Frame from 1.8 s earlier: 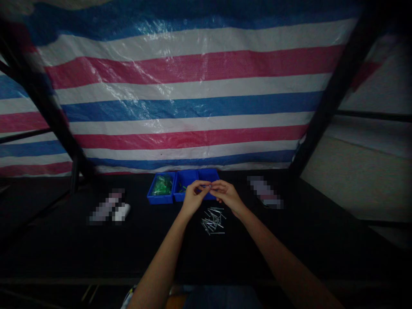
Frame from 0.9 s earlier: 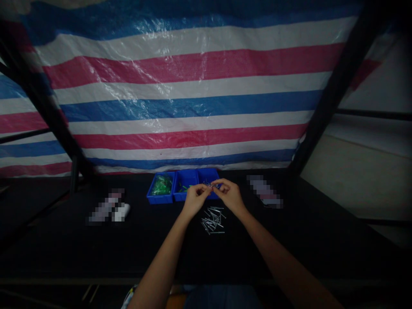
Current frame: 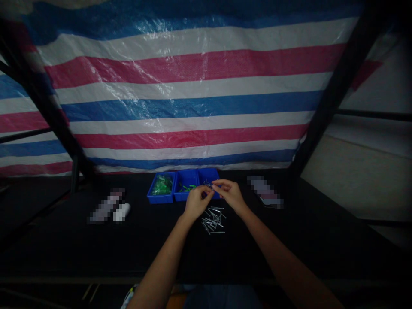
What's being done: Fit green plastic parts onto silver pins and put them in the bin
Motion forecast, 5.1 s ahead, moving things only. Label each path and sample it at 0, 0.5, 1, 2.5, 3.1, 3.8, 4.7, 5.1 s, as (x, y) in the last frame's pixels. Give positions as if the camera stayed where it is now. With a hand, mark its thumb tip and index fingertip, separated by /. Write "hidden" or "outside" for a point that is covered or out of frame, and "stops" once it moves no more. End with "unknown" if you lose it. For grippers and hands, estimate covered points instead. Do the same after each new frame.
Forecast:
left hand: (214, 192)/(214, 195) (217, 207)/(219, 205) (214, 209)/(220, 203) (212, 189)/(213, 188) (215, 192)/(214, 189) (215, 192)/(216, 193) (209, 186)/(210, 185) (210, 186)/(211, 188)
right hand: (214, 187)/(212, 184) (218, 185)/(216, 184) (218, 186)/(216, 183) (221, 180)/(217, 180) (215, 185)/(214, 187) (221, 180)/(220, 181) (209, 196)/(211, 196) (209, 195)/(211, 195)

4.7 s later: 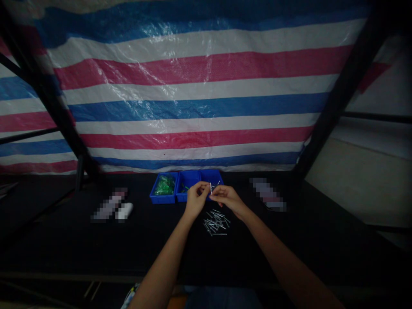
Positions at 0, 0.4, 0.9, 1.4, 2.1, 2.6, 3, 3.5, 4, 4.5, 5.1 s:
silver pin: (217, 185) (217, 185) (216, 186) (219, 185) (220, 185) (226, 182) (219, 183) (219, 183) (220, 182) (217, 185) (218, 184)
silver pin: hidden hidden hidden hidden hidden hidden hidden hidden (222, 199) (212, 188) (214, 187)
left hand: (211, 187)/(212, 186) (213, 187)/(213, 189) (217, 191)/(216, 193) (221, 196)/(220, 197) (220, 197)/(220, 197) (226, 214)/(225, 211) (224, 216)/(224, 216) (225, 216)/(226, 216) (224, 199)/(225, 199) (215, 189)/(211, 186) (216, 189)/(213, 186)
right hand: (211, 198)/(213, 197) (211, 197)/(214, 196) (217, 188)/(217, 186) (222, 184)/(221, 179) (222, 186)/(221, 181) (228, 180)/(229, 178) (222, 185)/(221, 183) (221, 185)/(220, 184) (223, 183)/(221, 182) (215, 189)/(212, 191) (219, 186)/(215, 187)

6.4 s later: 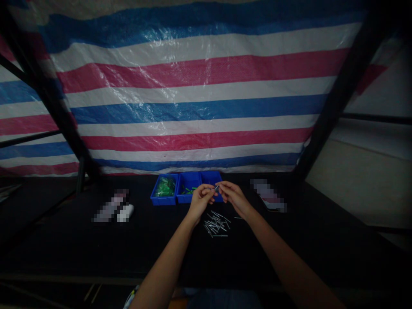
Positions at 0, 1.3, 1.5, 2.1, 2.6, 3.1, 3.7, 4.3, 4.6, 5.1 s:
silver pin: (238, 217) (238, 217) (238, 217) (238, 217) (238, 217) (238, 217) (238, 217) (238, 217) (236, 213) (224, 198)
left hand: (216, 191)/(214, 189) (215, 190)/(213, 186) (215, 190)/(213, 186) (217, 189)/(215, 188) (220, 194)/(217, 189) (220, 194)/(217, 192) (215, 190)/(213, 189) (213, 189)/(211, 188) (213, 189)/(211, 189) (220, 195)/(220, 197)
right hand: (220, 186)/(216, 186) (216, 196)/(214, 193) (215, 196)/(216, 194) (217, 191)/(218, 190) (221, 186)/(221, 183) (218, 189)/(217, 187) (220, 189)/(219, 188) (236, 207)/(235, 205) (240, 217)/(237, 214) (227, 197)/(225, 196)

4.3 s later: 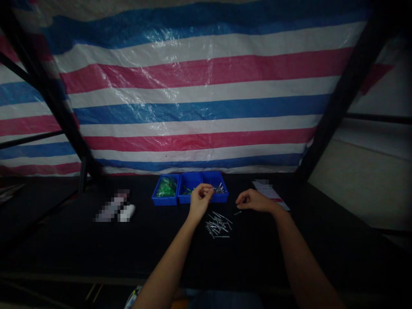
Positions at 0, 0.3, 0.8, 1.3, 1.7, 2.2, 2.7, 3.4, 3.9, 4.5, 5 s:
silver pin: (238, 213) (238, 214) (227, 199) (219, 193) (219, 195) (218, 192) (216, 194) (218, 193) (220, 192) (217, 191) (216, 190)
left hand: (214, 190)/(212, 188) (215, 190)/(213, 189) (221, 196)/(222, 197) (222, 199)/(220, 198) (223, 198)/(223, 202) (220, 194)/(221, 196) (218, 192)/(217, 195) (220, 192)/(219, 194) (223, 195)/(222, 198) (220, 194)/(220, 196) (217, 190)/(216, 191)
right hand: (238, 207)/(237, 206) (242, 218)/(239, 215) (229, 198)/(227, 197) (221, 195)/(219, 190) (221, 196)/(219, 190) (222, 193)/(221, 190) (218, 200)/(220, 198) (218, 198)/(220, 197) (224, 188)/(223, 186) (223, 189)/(222, 188) (225, 187)/(225, 185)

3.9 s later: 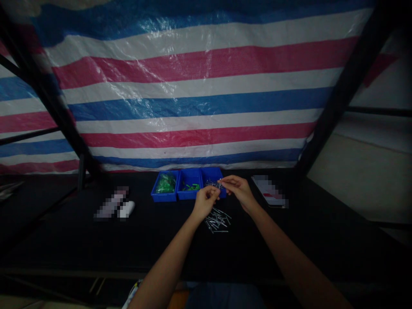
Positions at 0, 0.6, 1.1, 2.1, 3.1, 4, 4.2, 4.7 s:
left hand: (222, 191)/(221, 193) (219, 190)/(219, 192) (215, 186)/(214, 186) (221, 212)/(228, 209) (225, 214)/(229, 216) (219, 191)/(216, 186) (219, 192)/(216, 187) (217, 189)/(213, 185)

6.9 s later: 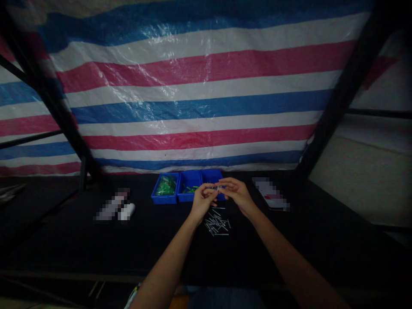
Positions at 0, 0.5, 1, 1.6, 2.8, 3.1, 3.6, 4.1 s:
silver pin: (218, 187) (218, 186) (219, 186) (220, 184) (226, 180) (219, 184) stops
silver pin: hidden hidden hidden hidden (223, 195) (214, 186) stops
left hand: (220, 192)/(216, 187) (220, 193)/(216, 187) (216, 193)/(213, 189) (214, 191)/(213, 188) (223, 199)/(227, 196) (213, 188)/(210, 182) (215, 190)/(213, 184) (217, 193)/(216, 186)
right hand: (220, 190)/(219, 183) (220, 188)/(220, 183) (220, 187)/(220, 186) (223, 184)/(223, 183) (229, 181)/(228, 179) (221, 188)/(219, 187) (217, 190)/(216, 188) (218, 190)/(218, 189)

